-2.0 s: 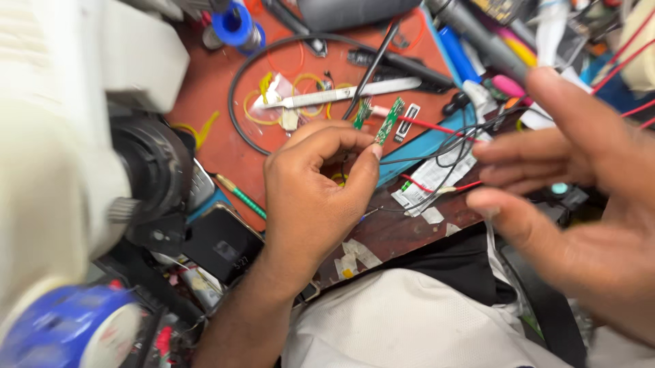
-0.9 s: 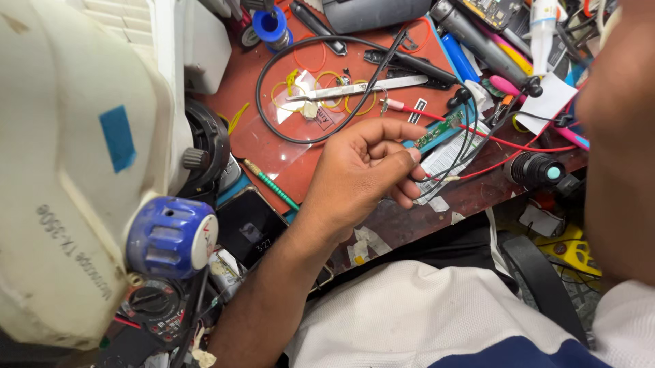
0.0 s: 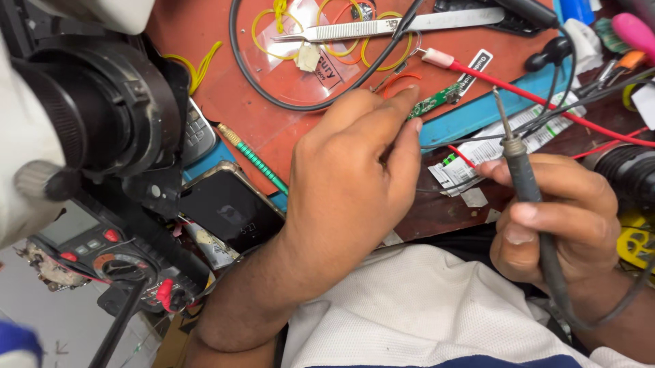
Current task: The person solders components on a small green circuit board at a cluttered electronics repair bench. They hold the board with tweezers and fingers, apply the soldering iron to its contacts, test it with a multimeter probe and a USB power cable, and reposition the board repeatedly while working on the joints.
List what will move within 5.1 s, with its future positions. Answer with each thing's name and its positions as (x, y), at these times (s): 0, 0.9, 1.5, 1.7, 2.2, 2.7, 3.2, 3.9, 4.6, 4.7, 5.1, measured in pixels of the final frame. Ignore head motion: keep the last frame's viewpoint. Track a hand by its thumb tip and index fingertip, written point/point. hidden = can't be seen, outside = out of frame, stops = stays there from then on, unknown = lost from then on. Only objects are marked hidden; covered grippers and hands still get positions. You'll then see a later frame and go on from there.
green circuit board with USB port: (435, 101) (445, 77) (452, 84) (451, 84) (452, 83) (448, 84) (446, 83) (446, 83) (448, 85) stops
soldering iron: (529, 196) (526, 193) (526, 186) (524, 189) (520, 179) (518, 178) (518, 179) (516, 177) (528, 185) (526, 178) (520, 176)
left hand: (417, 119)/(416, 87) (422, 119)/(417, 92) (414, 130)/(419, 105) (414, 128)/(418, 106) (413, 130)/(414, 105) (417, 117)/(404, 125) (421, 118)/(405, 123) (420, 121)/(403, 123) (405, 130)/(404, 112) (406, 130)/(405, 113) (391, 144)/(404, 111)
right hand: (504, 217)/(529, 198) (496, 197)/(537, 180) (509, 195)/(529, 173) (508, 195)/(526, 175) (505, 182)/(524, 162) (504, 182)/(524, 161) (502, 181)/(524, 162) (500, 180)/(518, 160) (526, 198)/(546, 174) (524, 194)/(544, 170) (513, 185)/(537, 161)

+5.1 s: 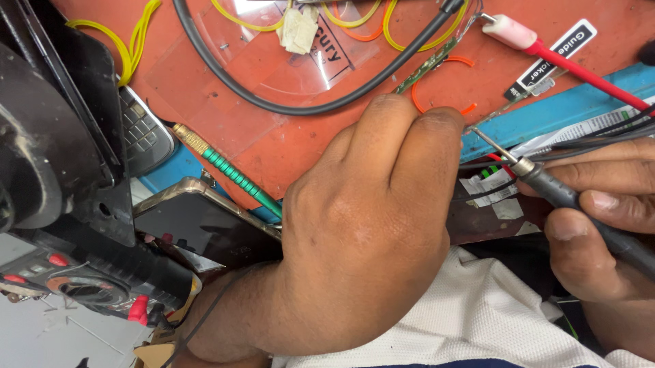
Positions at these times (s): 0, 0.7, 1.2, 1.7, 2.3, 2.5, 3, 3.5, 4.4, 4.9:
green circuit board with USB port: (515, 101) (513, 102) (513, 101) (515, 100) (512, 103) (513, 101) (505, 108) (502, 109) (503, 103) (498, 107)
soldering iron: (575, 204) (580, 204) (578, 200) (573, 199) (575, 205) (571, 205) (566, 201) (570, 206) (559, 186) (555, 192)
left hand: (413, 169)/(438, 133) (404, 167)/(440, 125) (413, 161)/(441, 119) (419, 158)/(443, 120) (403, 160)/(444, 119) (414, 157)/(447, 117) (412, 139)/(446, 110) (429, 131)/(443, 115) (409, 152)/(434, 129) (407, 151)/(433, 125)
right hand: (563, 215)/(604, 190) (576, 210)/(591, 198) (576, 210)/(585, 196) (572, 208)/(578, 195) (570, 214)/(586, 200) (561, 211)/(587, 190) (554, 204)/(586, 183) (565, 215)/(600, 198) (540, 201)/(578, 178) (527, 192)/(561, 178)

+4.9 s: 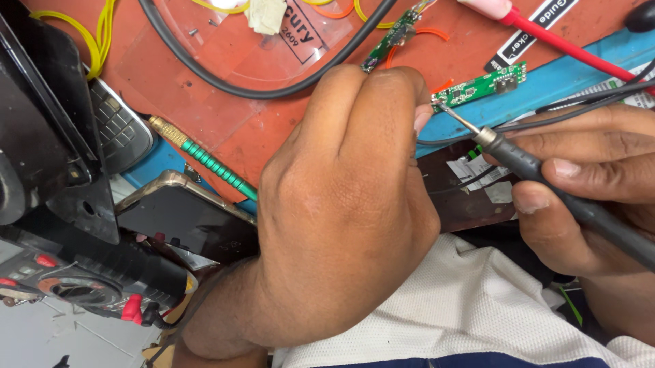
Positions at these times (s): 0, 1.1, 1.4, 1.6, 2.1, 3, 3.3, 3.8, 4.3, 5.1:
green circuit board with USB port: (479, 88) (475, 118) stops
soldering iron: (545, 176) outside outside outside outside outside outside outside outside outside
thin black earphone cable: (553, 119) (586, 188) outside (641, 232) (608, 153) (613, 153) (613, 158) (612, 144) (608, 149) (615, 134)
left hand: (387, 138)/(409, 108) (489, 173)/(474, 174) unknown
right hand: (518, 177)/(551, 161) outside outside (630, 240)/outside (597, 205)/outside (598, 231)/outside (588, 237)/outside (601, 231)/outside (622, 234)/outside (613, 242)/outside

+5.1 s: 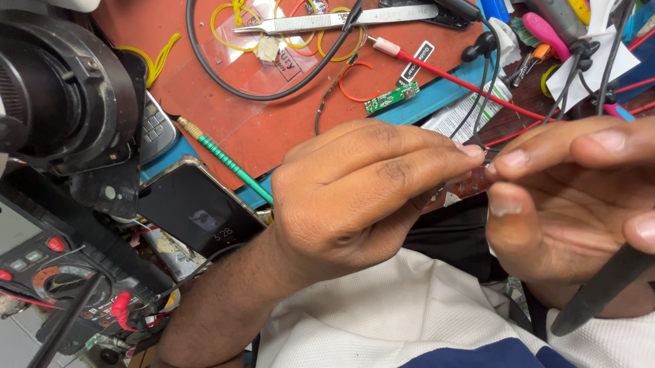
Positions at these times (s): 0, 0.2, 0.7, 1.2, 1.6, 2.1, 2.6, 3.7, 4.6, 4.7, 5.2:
soldering iron: (614, 276) (622, 264) (617, 259) (608, 256) (613, 260) (621, 267) (634, 297) (566, 171) (555, 192) (553, 192) (551, 196)
thin black earphone cable: (473, 107) (473, 107) (472, 107) (466, 110) (455, 109) (465, 105) (465, 89) (451, 82) stops
left hand: (448, 182)/(468, 155) (449, 181)/(468, 158) (452, 179)/(473, 163) (457, 187)/(476, 158) (449, 180)/(471, 157) (447, 188)/(458, 154) (446, 164)/(446, 122) (423, 147)/(391, 114) (418, 148)/(395, 115) stops
right hand: (489, 174)/(583, 134) (496, 173)/(594, 145) (488, 169)/(577, 138) (494, 176)/(560, 146) (542, 137)/(622, 96) (504, 180)/(591, 129) outside/(618, 124) (587, 203)/(590, 155) (534, 210)/(574, 182) (528, 210)/(570, 182) (529, 212)/(564, 185)

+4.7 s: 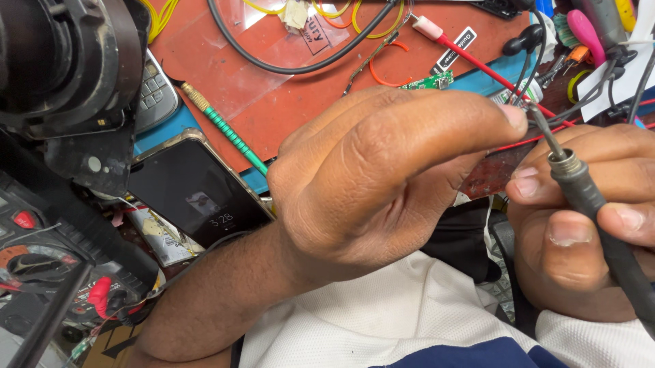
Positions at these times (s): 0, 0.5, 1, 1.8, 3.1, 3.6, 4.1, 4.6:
soldering iron: (595, 210) (591, 213) (584, 211) (645, 224) (627, 191) (640, 231) (624, 173) (620, 168)
thin black earphone cable: (521, 80) (521, 81) (522, 81) (526, 88) (513, 99) stops
left hand: (462, 150)/(452, 111) (463, 150)/(457, 111) (463, 150)/(460, 112) (488, 168)/(499, 131) (513, 159)/(548, 137) (506, 168)/(551, 148) (502, 177)/(555, 166) (504, 167)/(560, 160)
right hand: (561, 225)/(618, 200) (562, 227)/(609, 203) (550, 223)/(586, 201) (530, 161)/(628, 178) (540, 171)/(600, 178) (543, 185)/(611, 185) (539, 171)/(611, 163) (531, 168)/(605, 156)

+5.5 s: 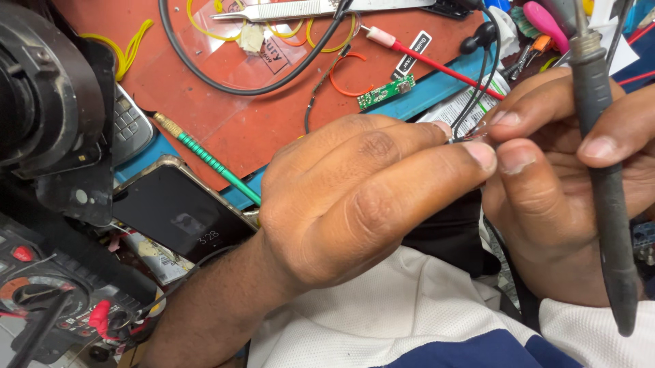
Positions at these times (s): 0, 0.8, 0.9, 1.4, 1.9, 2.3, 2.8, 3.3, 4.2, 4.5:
green circuit board with USB port: (386, 92) (386, 92) (386, 92) (386, 92) (386, 92) (386, 92) (386, 68) (387, 103) stops
soldering iron: (601, 153) (587, 153) (587, 151) (568, 144) (512, 125) (499, 108) (508, 107) (495, 134) (479, 144) (461, 149)
thin black earphone cable: (472, 102) (472, 98) (471, 97) (463, 99) (412, 133) (377, 62) (380, 110) (395, 153) (374, 140) hidden
narrow green circuit board with wires: (332, 70) (332, 70) (332, 70) (332, 70) (332, 70) (332, 70) (332, 70) (341, 74) (356, 82) (358, 107)
left hand: (431, 169)/(463, 150) (434, 166)/(464, 132) (435, 166)/(469, 127) (427, 140)/(386, 37) (394, 85)/(362, 2) (301, 39)/outside (344, 100)/(352, 61) (343, 108)/(354, 92) (334, 79)/(336, 73) (333, 82)/(350, 85)
right hand: (492, 153)/(568, 137) (484, 143)/(565, 129) (486, 140)/(564, 126) (476, 132)/(545, 122) (445, 118)/(507, 114) (435, 109)/(486, 98) (440, 107)/(497, 97) (439, 109)/(486, 110) (422, 116)/(463, 123) (399, 116)/(439, 133)

